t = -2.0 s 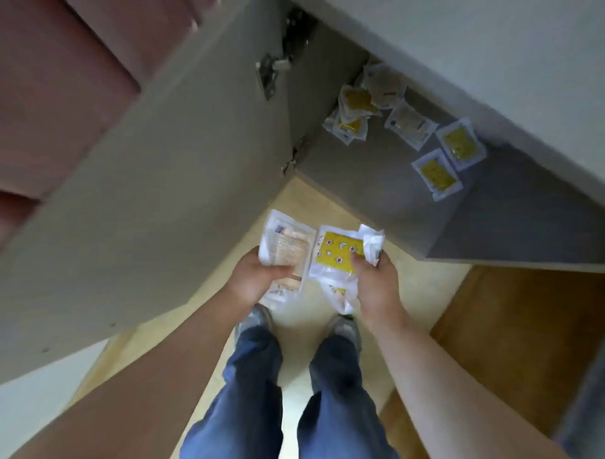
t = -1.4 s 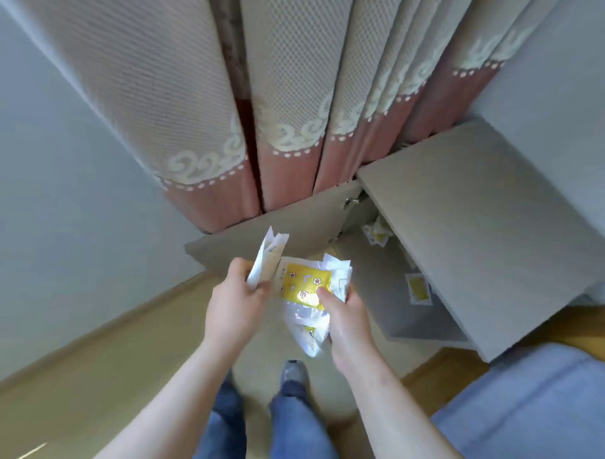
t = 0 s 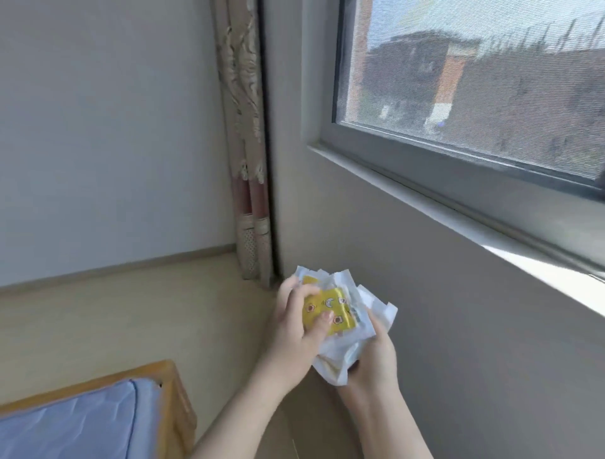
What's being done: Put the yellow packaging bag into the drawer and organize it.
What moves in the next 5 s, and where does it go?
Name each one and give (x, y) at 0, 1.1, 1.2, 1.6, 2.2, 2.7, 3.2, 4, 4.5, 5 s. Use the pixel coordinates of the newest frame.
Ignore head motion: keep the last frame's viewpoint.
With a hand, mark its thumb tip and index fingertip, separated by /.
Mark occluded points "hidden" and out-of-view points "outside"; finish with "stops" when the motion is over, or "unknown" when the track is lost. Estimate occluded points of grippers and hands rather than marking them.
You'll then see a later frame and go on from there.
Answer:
bunch of yellow and white packets: (336, 320) (150, 158) (142, 147) (74, 139) outside outside outside hidden hidden hidden
left hand: (334, 308)/(324, 293) (142, 158)/(136, 151) (135, 145)/(129, 140) (70, 136)/(62, 131) outside outside outside unknown
right hand: (336, 292)/(320, 302) (153, 153)/(150, 153) (145, 141)/(142, 140) (79, 132)/(76, 133) outside outside outside unknown

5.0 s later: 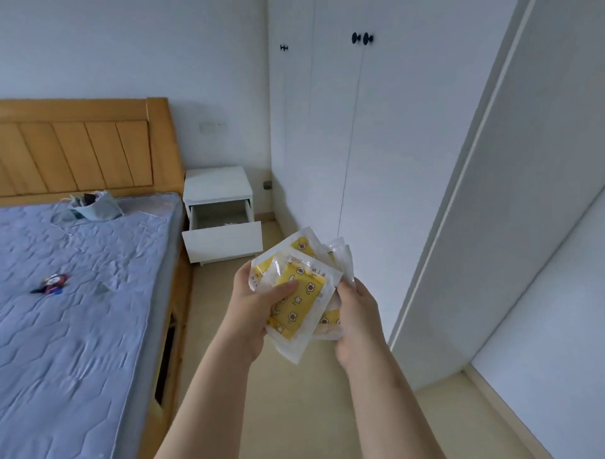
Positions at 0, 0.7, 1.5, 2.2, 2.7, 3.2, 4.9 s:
bunch of yellow and white packets: (300, 291) (228, 177) (221, 151) (214, 157) (226, 187) (225, 214) hidden
left hand: (298, 280)/(266, 255) (202, 173)/(195, 170) (216, 148)/(211, 146) (203, 156)/(197, 157) (220, 184)/(218, 183) (218, 213)/(220, 213) unknown
right hand: (334, 272)/(321, 277) (262, 169)/(254, 166) (227, 146)/(227, 148) (227, 153)/(225, 154) (235, 188)/(232, 187) (227, 210)/(229, 213) unknown

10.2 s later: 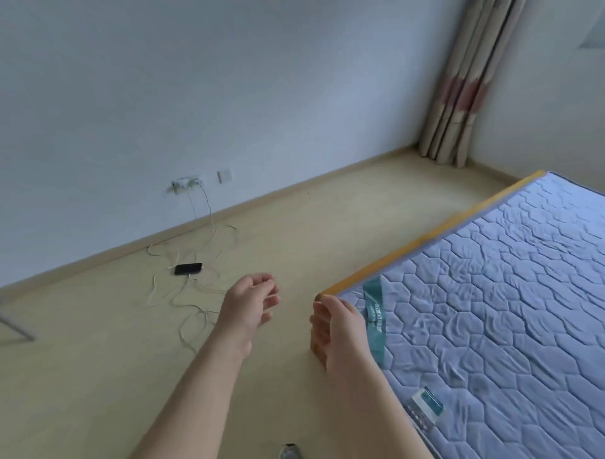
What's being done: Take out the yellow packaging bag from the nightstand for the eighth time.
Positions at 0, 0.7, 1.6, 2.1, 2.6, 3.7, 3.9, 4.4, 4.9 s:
left hand: (269, 280)/(276, 277) (277, 131)/(280, 129) (403, 93)/(405, 92) (453, 83)/(456, 82) (511, 80)/(514, 79) outside outside outside outside
right hand: (319, 300)/(317, 300) (302, 141)/(300, 139) (419, 103)/(418, 101) (464, 92)/(463, 91) (522, 87)/(520, 85) outside outside outside outside

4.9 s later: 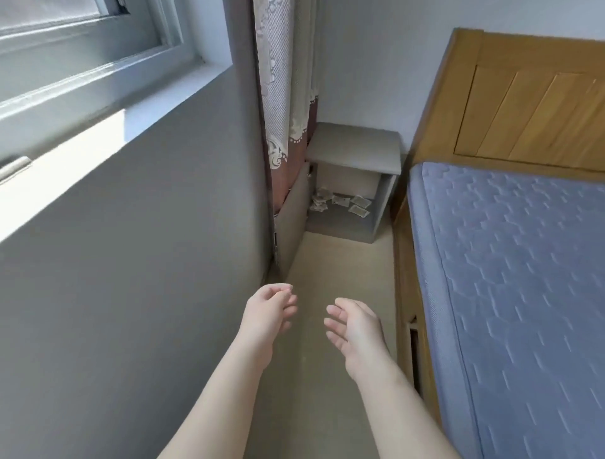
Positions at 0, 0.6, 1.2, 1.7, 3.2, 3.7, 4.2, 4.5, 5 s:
bunch of yellow and white packets: (355, 204) (355, 204) (355, 204) (355, 204) (349, 203) (341, 212) (338, 219) (334, 218) (333, 216)
left hand: (285, 295)/(293, 292) (303, 162)/(307, 158) (330, 172)/(332, 169) (328, 217)/(330, 215) (333, 224)/(325, 216) (327, 222)/(325, 215) (325, 225)/(328, 224) (324, 218)/(317, 212) (326, 212)/(318, 207)
right hand: (338, 306)/(333, 306) (328, 171)/(326, 169) (350, 173)/(349, 170) (341, 222)/(341, 221) (338, 206)/(343, 201) (334, 225)/(330, 221) (336, 234)/(335, 220) (334, 222)/(333, 217) (333, 218)/(331, 215)

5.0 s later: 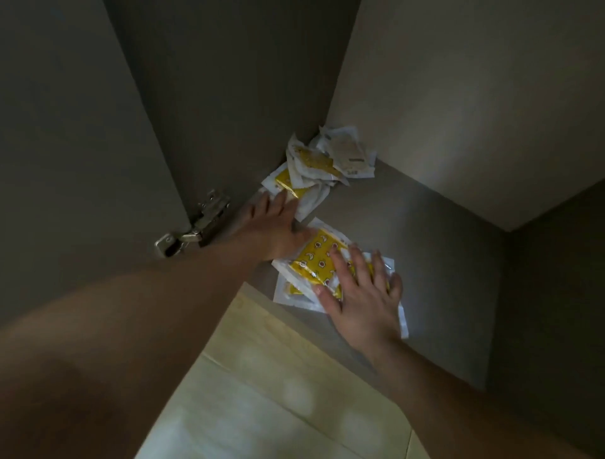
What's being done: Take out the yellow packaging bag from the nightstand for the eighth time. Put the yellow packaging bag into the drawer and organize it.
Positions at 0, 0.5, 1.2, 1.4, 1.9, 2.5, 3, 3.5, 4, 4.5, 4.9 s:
bunch of yellow and white packets: (329, 270) (311, 298) (309, 331) (301, 345) hidden hidden hidden hidden hidden hidden hidden
left hand: (314, 227)/(296, 191) (295, 334)/(285, 270) (274, 323)/(284, 311) (266, 325)/(278, 321) (180, 385)/(222, 358) unknown
right hand: (323, 285)/(331, 244) (313, 316)/(326, 272) (322, 343)/(304, 310) (309, 339)/(293, 323) (251, 386)/(243, 359) unknown

